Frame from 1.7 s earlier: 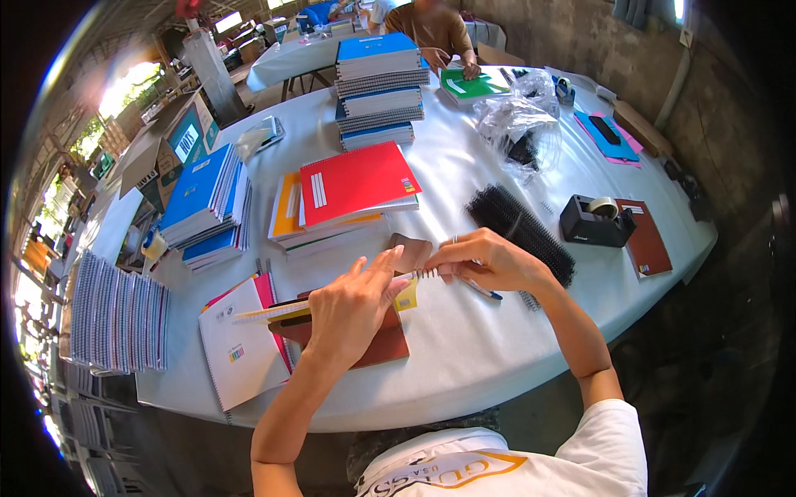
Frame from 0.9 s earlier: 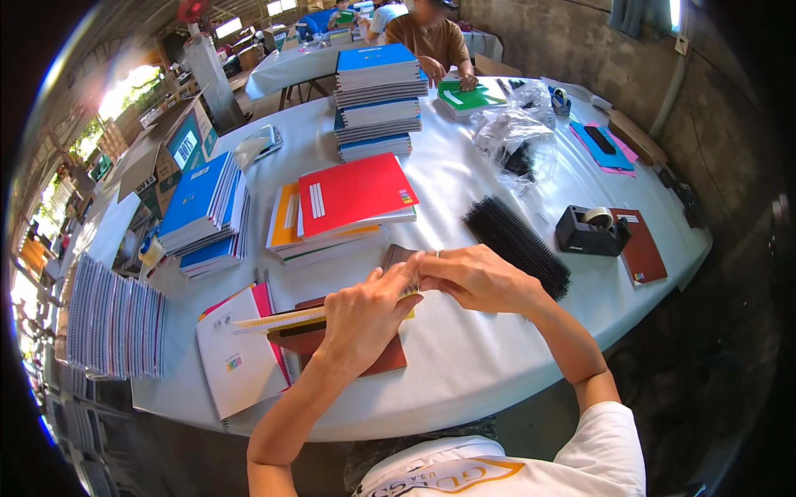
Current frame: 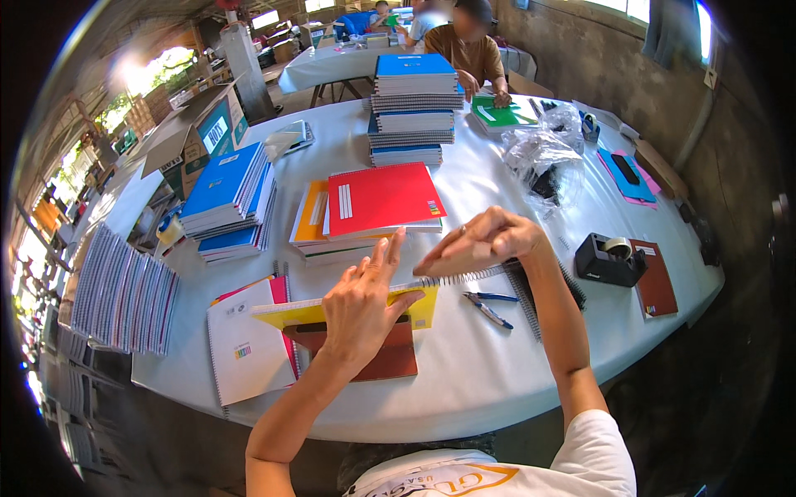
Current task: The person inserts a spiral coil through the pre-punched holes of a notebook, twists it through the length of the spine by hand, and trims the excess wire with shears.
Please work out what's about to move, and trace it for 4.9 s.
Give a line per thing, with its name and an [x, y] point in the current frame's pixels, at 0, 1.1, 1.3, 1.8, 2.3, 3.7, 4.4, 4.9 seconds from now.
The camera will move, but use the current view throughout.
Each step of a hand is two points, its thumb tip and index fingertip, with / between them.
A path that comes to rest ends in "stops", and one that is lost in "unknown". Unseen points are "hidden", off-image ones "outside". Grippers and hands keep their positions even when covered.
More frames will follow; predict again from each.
yellow notebook: [321, 311] [362, 316] [362, 314] [364, 308] [354, 313] [365, 292] [330, 305] [329, 306]
brown leather pad: [454, 261] [393, 271] [386, 279] [359, 272] [338, 284] hidden [413, 284] [413, 284]
blue-handled wire shears: [488, 306] [488, 306] [488, 306] [488, 306] hidden hidden [475, 322] [407, 384]
black spiral coil: [470, 276] [443, 288] [440, 286] [425, 280] [411, 289] [380, 266] [386, 305] [384, 306]
left hand: [421, 301]/[404, 229] [385, 316]/[365, 243] [382, 315]/[361, 242] [363, 313]/[333, 236] [337, 316]/[301, 241] [260, 285]/[278, 245] [388, 361]/[376, 323] [385, 361]/[375, 322]
right hand: [467, 269]/[432, 263] [427, 271]/[392, 278] [409, 278]/[383, 277] [407, 251]/[367, 264] [352, 286]/[332, 284] [418, 297]/[410, 277] [474, 341]/[474, 321] [408, 393]/[407, 365]

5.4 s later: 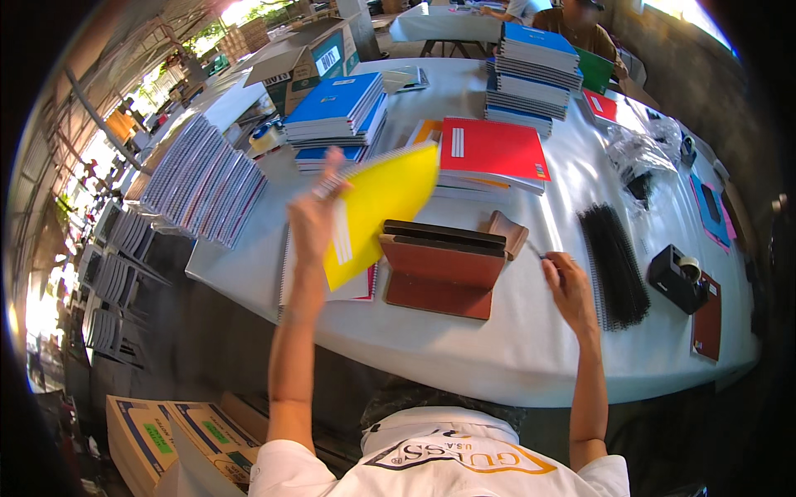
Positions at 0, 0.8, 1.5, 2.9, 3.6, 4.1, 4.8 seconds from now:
yellow notebook: [377, 205] [337, 235] stops
red notebook: [493, 152] [496, 152] [497, 145] [456, 275] [453, 229] [494, 223] [487, 233]
blue-handled wire shears: [545, 256] [568, 278] stops
black spiral coil: [373, 162] [389, 200] stops
black spiral coil: hidden hidden hidden hidden hidden [591, 222] [570, 232]
left hand: [357, 187]/[343, 158] [426, 179]/[425, 150] [444, 120]/[448, 127] [380, 226]/[385, 208] [394, 249]/[373, 216] [504, 274]/[504, 186] [519, 239]/[523, 205]
right hand: [544, 268]/[547, 262] [556, 165]/[554, 182] [537, 174]/[544, 180] [524, 265]/[519, 254] [488, 284]/[512, 238] [587, 223]/[591, 224] [552, 241]/[553, 222]

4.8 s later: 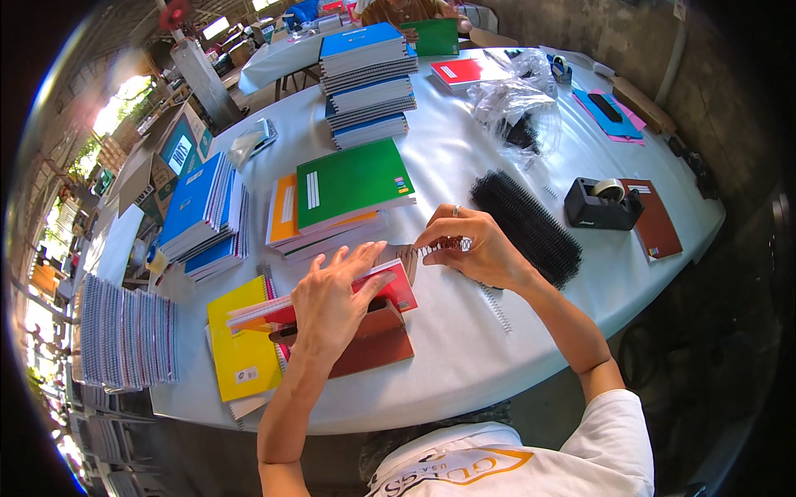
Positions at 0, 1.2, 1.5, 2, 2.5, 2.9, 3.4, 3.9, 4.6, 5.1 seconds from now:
red notebook: [354, 292] [299, 312] [300, 313] [305, 312] [307, 323] [315, 331] [298, 310] [297, 312] [331, 305] [330, 305]
brown leather pad: [404, 256] [404, 256] [404, 256] [404, 256] [404, 256] [391, 263] [404, 260] [396, 263] [362, 272] [355, 267]
black spiral coil: [442, 245] [414, 259] [416, 263] [421, 264] [424, 281] [454, 299] [450, 266] [439, 267] [420, 265] [414, 265]
black spiral coil: [494, 304] [404, 329] stops
left hand: [390, 280]/[379, 243] [394, 281]/[389, 252] [391, 283]/[388, 257] [397, 287]/[399, 249] [410, 298]/[406, 264] [422, 328]/[412, 285] [404, 291]/[351, 219] [398, 291]/[355, 219] [367, 301]/[320, 233] [361, 304]/[312, 236]
right hand: [426, 264]/[416, 246] [430, 269]/[417, 257] [428, 266]/[411, 260] [420, 278]/[412, 258] [424, 295]/[414, 271] [413, 264]/[410, 258] [418, 244]/[392, 241] [422, 255]/[394, 252] [382, 260]/[362, 261] [370, 261]/[355, 260]

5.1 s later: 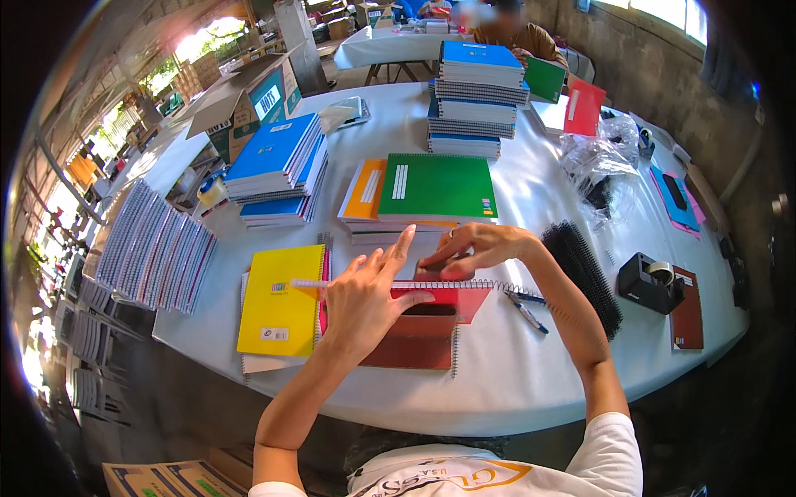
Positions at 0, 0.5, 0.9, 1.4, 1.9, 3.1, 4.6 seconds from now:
red notebook: [404, 297] [401, 297] [400, 297] [391, 300] [381, 293] [394, 287] [368, 281]
brown leather pad: [440, 270] [422, 265] [407, 271] [395, 277] [381, 263] [395, 251] [540, 242]
black spiral coil: [491, 286] [490, 274] [478, 288] [467, 294] [436, 279] [410, 269] [425, 288]
left hand: [431, 305]/[412, 226] [412, 299]/[391, 227] [402, 302]/[382, 230] [384, 302]/[361, 235] [365, 292]/[333, 226] [354, 277]/[315, 240] [377, 349]/[384, 301]
right hand: [456, 269]/[435, 262] [459, 253]/[421, 257] [415, 266]/[401, 259] [404, 269]/[388, 264] [383, 269]/[378, 257] [398, 255]/[384, 245] [521, 313]/[528, 291]

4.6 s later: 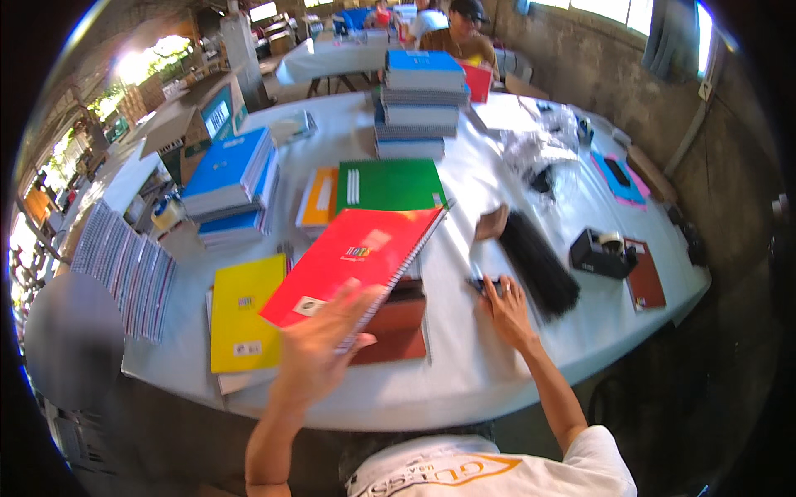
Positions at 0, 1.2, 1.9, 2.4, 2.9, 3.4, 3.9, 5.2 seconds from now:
red notebook: [354, 265] [315, 258] [216, 203] [247, 319] stops
green notebook: [391, 186] [391, 186] [391, 186] [391, 186] [391, 186] [406, 172] [404, 171] [385, 243]
blue-handled wire shears: [485, 286] [476, 276] [335, 181] [491, 296] stops
black spiral coil: [400, 273] [302, 236] [165, 191] [215, 340] stops
left hand: [364, 336]/[366, 287] [284, 281]/[261, 237] [144, 259]/[151, 215] [266, 258]/[268, 224] [431, 223]/[462, 223] [432, 218]/[461, 213] [433, 211]/[469, 200] [270, 231]/[291, 194]
right hand: [485, 298]/[488, 276] [476, 291]/[475, 285] [296, 214]/[286, 194] [376, 222]/[367, 216] [488, 215]/[488, 211] [460, 232]/[452, 227] [462, 215]/[455, 217] [457, 264]/[465, 236]

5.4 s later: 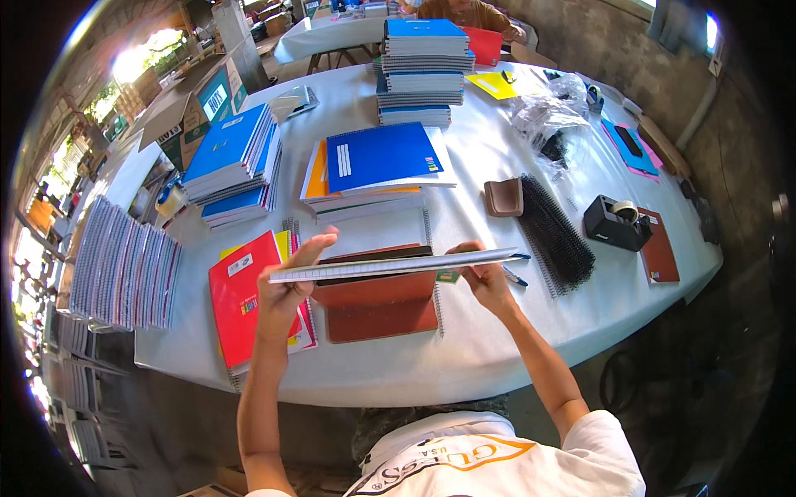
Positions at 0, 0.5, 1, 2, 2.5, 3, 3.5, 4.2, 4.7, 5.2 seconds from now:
green notebook: [392, 265] [359, 264] [372, 264] [340, 262] [340, 264] [353, 265] [354, 274] [337, 265] [334, 264] [387, 254]
brown leather pad: [504, 198] [504, 198] [504, 198] [504, 198] [504, 198] [504, 198] [504, 198] [470, 192] [467, 211] [438, 216]
black spiral coil: [435, 286] [435, 286] [435, 286] [481, 224] [473, 227] [466, 246] [466, 257] [503, 245] [495, 231] [479, 230]
left hand: [313, 279]/[318, 232] [297, 302]/[263, 276] [232, 287]/[175, 268] [445, 240]/[441, 207] [447, 240]/[443, 206] [455, 260]/[455, 217] [453, 274]/[453, 240] [437, 264]/[414, 184] [432, 257]/[414, 184] [416, 258]/[397, 182]
right hand: [455, 271]/[451, 252] [462, 269]/[451, 239] [475, 209]/[469, 207] [465, 236]/[456, 220] [473, 241]/[458, 229] [472, 249]/[471, 232] [469, 265]/[471, 248] [492, 203]/[458, 190] [531, 188]/[473, 199] [468, 193]/[428, 201]

